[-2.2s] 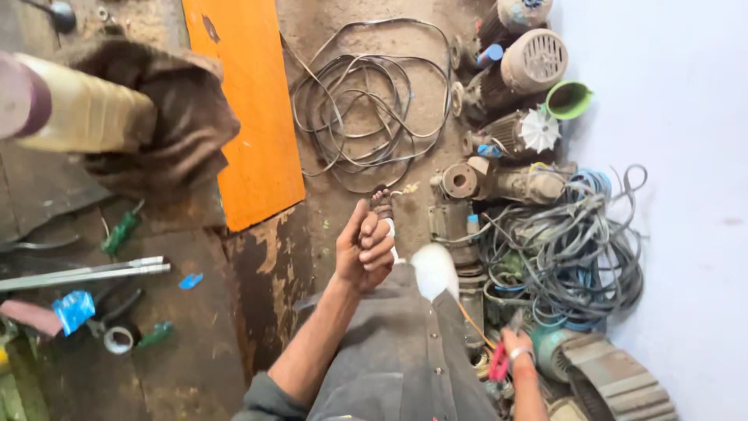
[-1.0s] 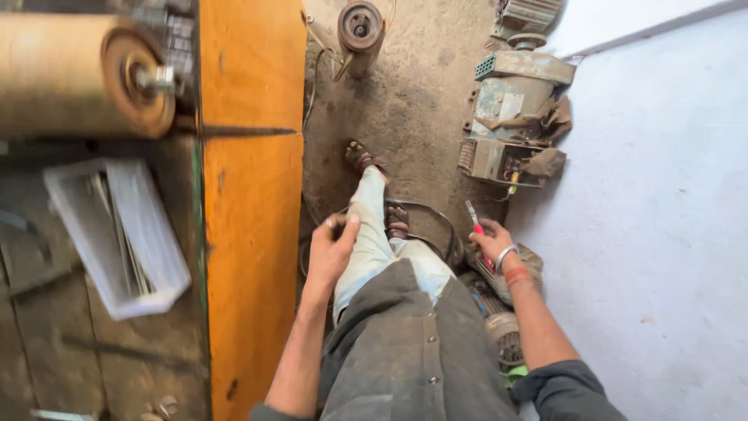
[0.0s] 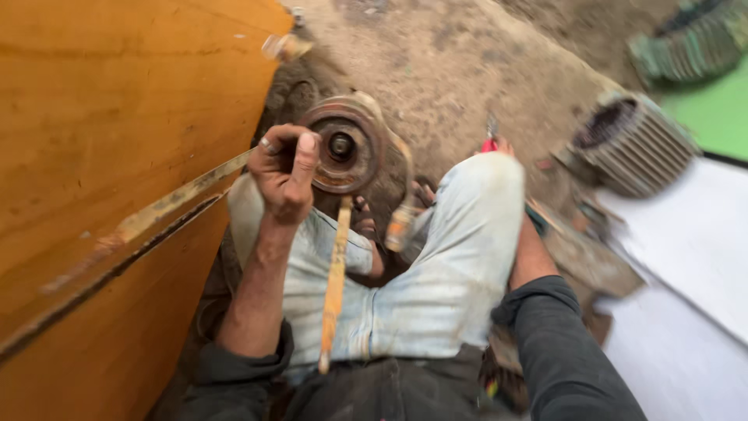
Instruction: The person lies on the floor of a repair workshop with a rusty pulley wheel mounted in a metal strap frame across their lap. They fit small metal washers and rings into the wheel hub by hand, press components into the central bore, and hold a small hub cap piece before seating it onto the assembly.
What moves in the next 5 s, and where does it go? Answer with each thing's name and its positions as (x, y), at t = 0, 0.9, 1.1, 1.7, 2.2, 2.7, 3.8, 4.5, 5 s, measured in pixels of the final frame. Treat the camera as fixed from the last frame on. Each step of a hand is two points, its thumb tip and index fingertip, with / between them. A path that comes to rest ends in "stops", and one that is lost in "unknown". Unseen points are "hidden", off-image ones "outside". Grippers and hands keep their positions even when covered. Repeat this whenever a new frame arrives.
rusty pump motor with wheel-shaped top and metal straps: (341, 145) (341, 145) (341, 145) (336, 153) (344, 137) (334, 149) (369, 134) (366, 136) (350, 144)
small metal shaft key: hidden (329, 143) (339, 138) (366, 123) (354, 110) (345, 145) hidden hidden (347, 142)
left hand: (314, 122)/(321, 128) (265, 116)/(305, 77) (269, 114)/(321, 76) (324, 157)/(280, 158) (329, 131)/(286, 98) (301, 140)/(246, 108) (329, 141)/(321, 112) (301, 186)/(292, 177) (386, 188)/(368, 179)
right hand: (462, 129)/(488, 102) (359, 124)/(353, 107) (349, 140)/(334, 119) (380, 131)/(373, 121) (363, 115)/(359, 103) (364, 155)/(352, 145) (383, 143)/(377, 139) (371, 153)/(365, 144) (362, 149)/(357, 137)

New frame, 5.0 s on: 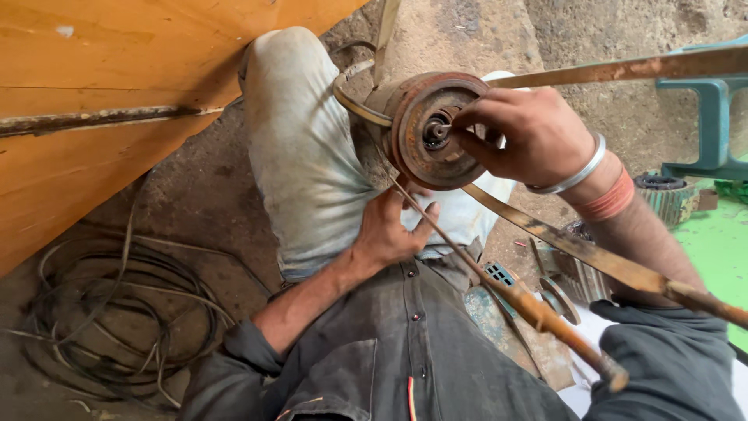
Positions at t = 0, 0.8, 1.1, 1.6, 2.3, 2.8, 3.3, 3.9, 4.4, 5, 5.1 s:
rusty pump motor with wheel-shaped top and metal straps: (436, 131) (433, 125) (431, 125) (431, 126) (429, 124) (428, 121) (426, 122) (336, 133) (315, 152) (356, 138) (357, 139)
left hand: (454, 196)/(437, 178) (472, 191)/(456, 159) (470, 191)/(445, 186) (467, 180)/(437, 179) (463, 178)/(430, 198) (458, 184)/(442, 188) (442, 187)/(427, 178) (375, 200)/(366, 181) (343, 212)/(339, 187) (379, 196)/(392, 183) (380, 194)/(393, 181)
right hand: (459, 142)/(459, 127) (434, 143)/(430, 130) (435, 143)/(427, 131) (442, 138)/(453, 75) (432, 131)/(437, 52) (431, 128)/(437, 51) (514, 111)/(513, 91) outside outside outside outside

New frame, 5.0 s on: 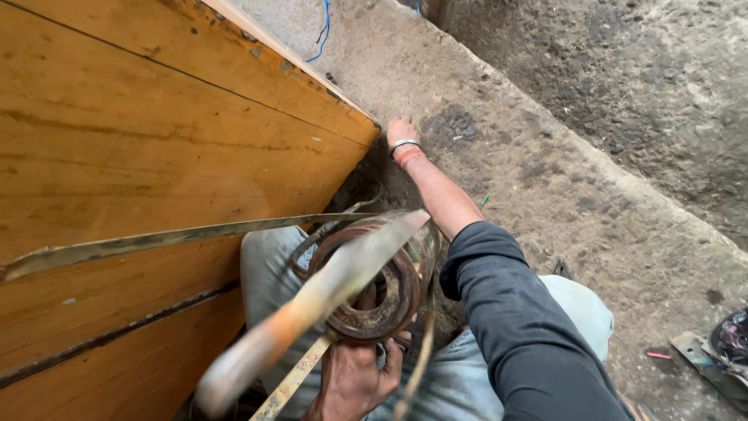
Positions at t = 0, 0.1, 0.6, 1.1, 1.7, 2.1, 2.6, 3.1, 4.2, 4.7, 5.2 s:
rusty pump motor with wheel-shaped top and metal straps: (366, 281) (367, 281) (375, 267) (381, 265) (415, 259) (407, 262) (403, 264) (399, 268) (389, 277) (387, 279) (382, 281)
thin metal washer: hidden hidden hidden hidden hidden (488, 263) hidden hidden (518, 318) (505, 319) (500, 314)
thin metal washer: hidden hidden hidden hidden hidden hidden hidden hidden (504, 322) (484, 319) (484, 319)
left hand: (391, 340)/(403, 323) (393, 337)/(404, 320) (393, 326)/(392, 298) (403, 328)/(402, 321) (442, 325)/(437, 333) (438, 313)/(432, 317) (436, 310)/(429, 303) (427, 314)/(419, 314) (422, 314)/(416, 307) (427, 321)/(406, 271) (428, 321)/(413, 305)
right hand: (390, 110)/(392, 109) (390, 116)/(392, 113) (376, 136)/(381, 113) (380, 144)/(381, 132) (507, 281)/(518, 275) (506, 255)/(514, 248) (514, 241)/(515, 230) (503, 327)/(517, 313) (524, 333)/(523, 299) (505, 331)/(515, 290) (499, 358)/(514, 328)

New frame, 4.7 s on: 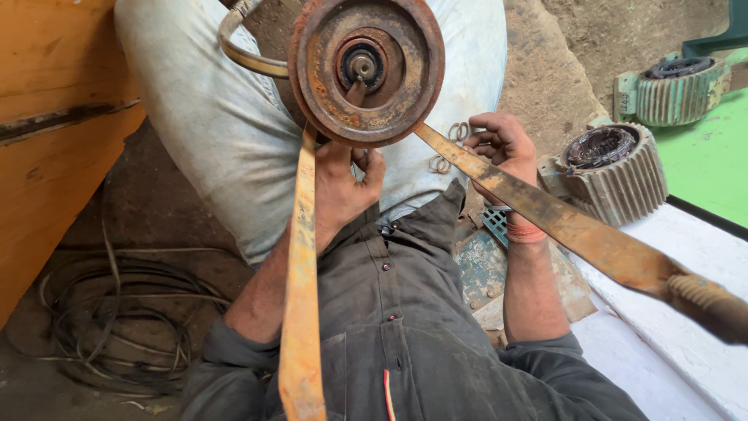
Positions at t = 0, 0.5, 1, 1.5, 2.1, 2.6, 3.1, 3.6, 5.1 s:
rusty pump motor with wheel-shaped top and metal straps: (365, 69) (363, 69) (361, 71) (359, 68) (359, 68) (359, 68) (359, 68) (355, 55) (366, 47)
thin metal washer: (463, 130) (459, 126) (459, 126) (459, 126) (459, 126) (459, 126) (468, 120) (352, 58) hidden
thin metal washer: (443, 165) (443, 165) (443, 165) (426, 191) (440, 178) (430, 153) stops
thin metal washer: (436, 165) (436, 165) (436, 165) (421, 194) (420, 178) (416, 162) (408, 179) stops
left hand: (384, 137)/(370, 70) (390, 134)/(379, 114) (390, 150)/(376, 127) (425, 186)/(433, 174) (422, 161)/(434, 164) (412, 150)/(425, 148) (401, 159)/(400, 145) (427, 128)/(411, 93) (425, 145)/(415, 106)
right hand: (450, 148)/(465, 106) (436, 175)/(453, 146) (446, 179)/(454, 164) (433, 187)/(428, 184) (454, 178)/(436, 169) (442, 175)/(442, 170) (476, 121)/(474, 105) (388, 68)/(369, 51) (404, 57)/(414, 48)

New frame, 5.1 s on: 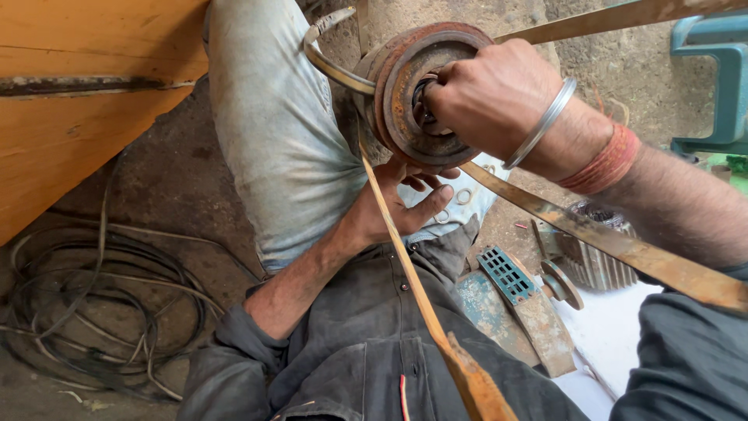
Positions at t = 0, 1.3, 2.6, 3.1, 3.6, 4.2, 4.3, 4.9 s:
left hand: (462, 188)/(459, 153) (467, 125)/(448, 130) (461, 109)/(443, 104) (441, 128)/(429, 121) (449, 124)/(434, 104) (447, 130)/(435, 118) (449, 121)/(434, 105) (442, 111)/(439, 118)
right hand: (455, 109)/(466, 103) (452, 92)/(462, 93) (454, 85)/(447, 87) (447, 88)/(465, 91) (453, 87)/(469, 91) (452, 97)/(459, 97) (455, 115)/(432, 105) (448, 108)/(425, 109)

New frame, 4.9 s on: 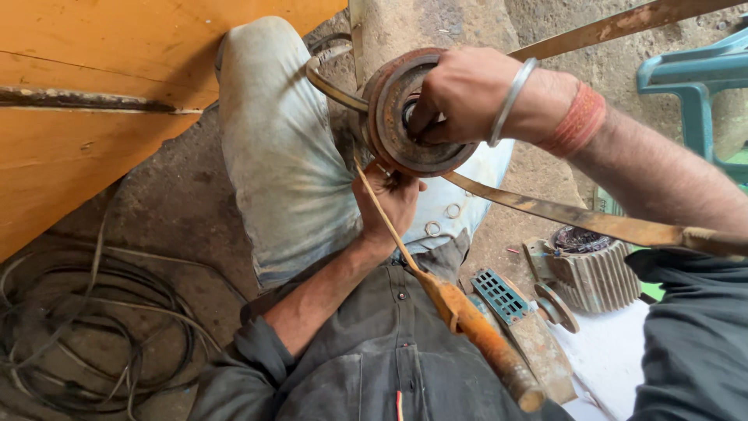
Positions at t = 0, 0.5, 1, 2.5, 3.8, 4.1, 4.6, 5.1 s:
thin metal washer: (470, 192) (470, 192) (470, 192) (470, 192) (470, 192) (470, 192) (476, 186) (416, 115)
left hand: (429, 130)/(427, 136) (425, 129)/(425, 142) (440, 142)/(421, 145) (449, 158)/(430, 154) (444, 165)/(424, 169) (434, 169)/(420, 173) (436, 173)/(426, 175) (446, 161)/(427, 168)
right hand: (435, 131)/(415, 132) (432, 139)/(418, 132) (442, 126)/(440, 118) (432, 137)/(435, 128) (430, 121)/(416, 105) (512, 142)/(513, 129) (479, 198)/(475, 175) (443, 132)/(431, 112)

